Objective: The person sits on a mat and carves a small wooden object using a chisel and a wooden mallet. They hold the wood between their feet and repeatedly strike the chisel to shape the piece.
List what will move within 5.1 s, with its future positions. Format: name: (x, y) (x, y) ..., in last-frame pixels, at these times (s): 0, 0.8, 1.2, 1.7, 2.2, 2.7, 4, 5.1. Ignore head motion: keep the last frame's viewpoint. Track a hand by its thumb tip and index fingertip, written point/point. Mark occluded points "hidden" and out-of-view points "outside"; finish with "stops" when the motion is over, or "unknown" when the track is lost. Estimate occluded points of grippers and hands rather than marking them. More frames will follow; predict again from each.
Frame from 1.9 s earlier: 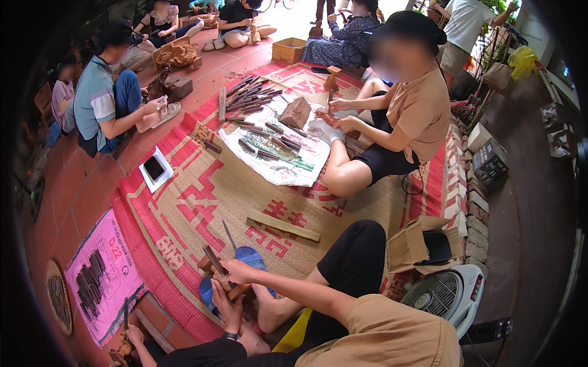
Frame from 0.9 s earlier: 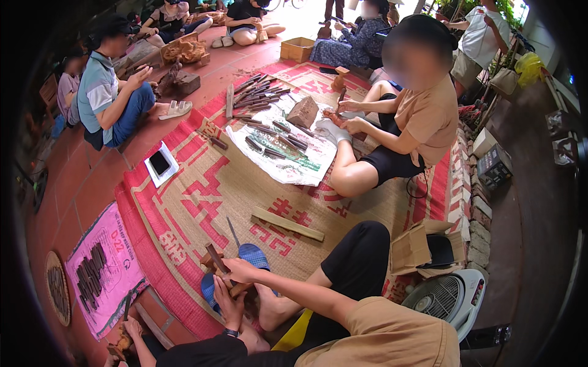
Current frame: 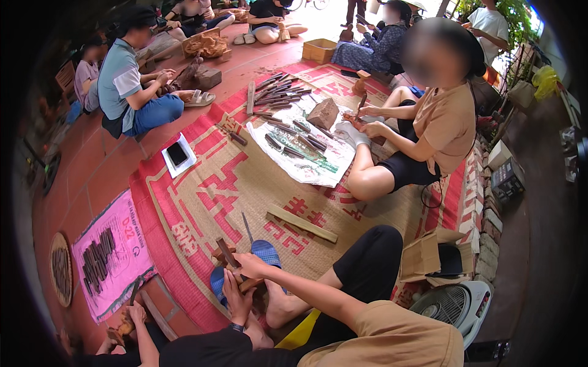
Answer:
chisel with dark wooden handle: (228, 254) (227, 253) (226, 250) (231, 250) (236, 248) (240, 249) (231, 254) (252, 241)
right hand: (233, 271)/(232, 259) (234, 271)/(231, 259) (234, 270)/(233, 260) (236, 268)/(234, 257) (238, 267)/(235, 254) (238, 268)/(242, 260) (236, 270)/(236, 259) (245, 257)/(247, 253)

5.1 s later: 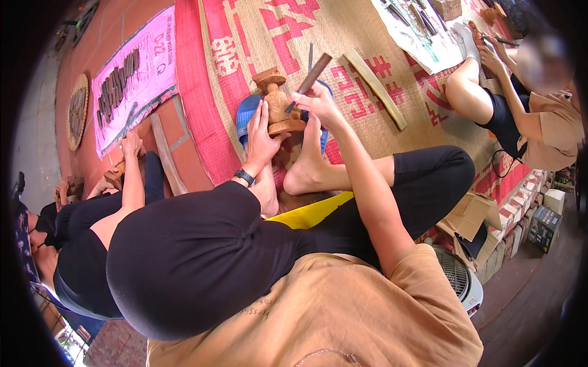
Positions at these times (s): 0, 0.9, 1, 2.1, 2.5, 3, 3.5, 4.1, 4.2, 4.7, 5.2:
chisel with dark wooden handle: (311, 79) (297, 81) (297, 80) (297, 81) (291, 83) (296, 80) (296, 76) (264, 87) (257, 88) (269, 82) (267, 86)
right hand: (294, 94)/(298, 91) (286, 105)/(287, 96) (286, 103)/(287, 95) (286, 104)/(286, 98) (283, 108)/(285, 99) (286, 105)/(288, 98) (283, 101)/(285, 91) (271, 112)/(274, 99) (270, 113)/(272, 100) (269, 108)/(269, 88) (270, 108)/(273, 91)

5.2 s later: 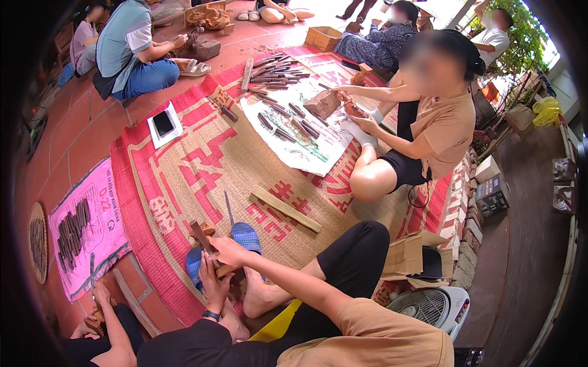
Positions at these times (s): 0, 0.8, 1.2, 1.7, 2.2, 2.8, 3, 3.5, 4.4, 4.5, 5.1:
chisel with dark wooden handle: (202, 239) (201, 239) (201, 236) (202, 236) (202, 234) (204, 236) (204, 234) (206, 233) (216, 236) (207, 242) (169, 255)
right hand: (210, 256)/(208, 241) (210, 255)/(206, 241) (209, 255)/(209, 244) (210, 254)/(206, 240) (210, 253)/(207, 241) (211, 255)/(208, 241) (210, 254)/(208, 240) (207, 256)/(211, 244) (223, 255)/(221, 245) (219, 262)/(215, 248) (284, 216)/(290, 197)

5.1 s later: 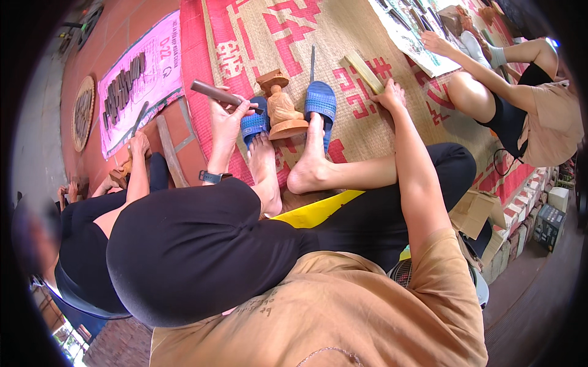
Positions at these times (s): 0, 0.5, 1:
chisel with dark wooden handle: (223, 96) (254, 89) (268, 87)
flat pale wooden mallet stick: (375, 84) (378, 80) (348, 66)
left hand: (246, 99)/(235, 92) (273, 103)/(266, 95) (281, 106)/(274, 96)
right hand: (373, 97)/(386, 81) (369, 84)/(369, 81) (340, 83)/(347, 76)

